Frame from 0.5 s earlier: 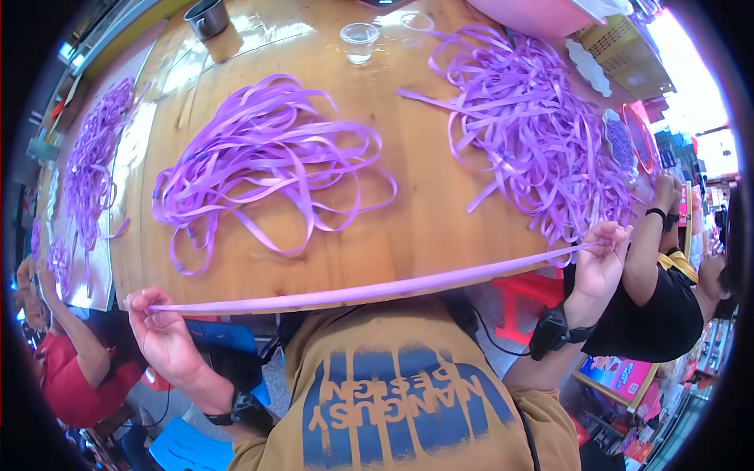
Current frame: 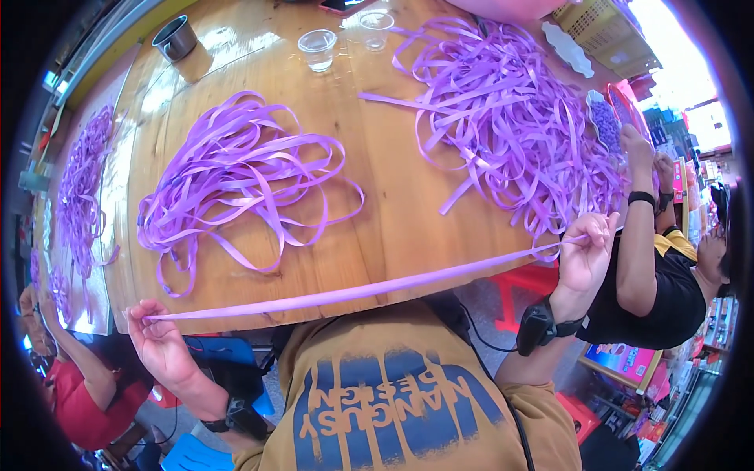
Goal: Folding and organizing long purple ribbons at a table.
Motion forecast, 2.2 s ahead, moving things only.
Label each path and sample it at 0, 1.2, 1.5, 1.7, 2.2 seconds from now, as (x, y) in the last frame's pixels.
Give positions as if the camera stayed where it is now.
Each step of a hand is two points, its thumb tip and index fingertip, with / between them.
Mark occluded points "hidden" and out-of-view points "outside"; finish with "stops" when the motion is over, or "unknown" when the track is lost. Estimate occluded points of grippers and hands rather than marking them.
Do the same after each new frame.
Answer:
long purple ribbon: (372, 288) (342, 346) (328, 310) (334, 315) (346, 314)
left hand: (128, 317)/(130, 314) (107, 407)/(119, 411) (150, 392)/(158, 390) (217, 376)/(222, 366) (323, 339)/(326, 324)
right hand: (616, 214)/(608, 230) (622, 210)/(616, 226) (606, 213)/(571, 210) (501, 260)/(476, 259) (371, 344)/(359, 346)

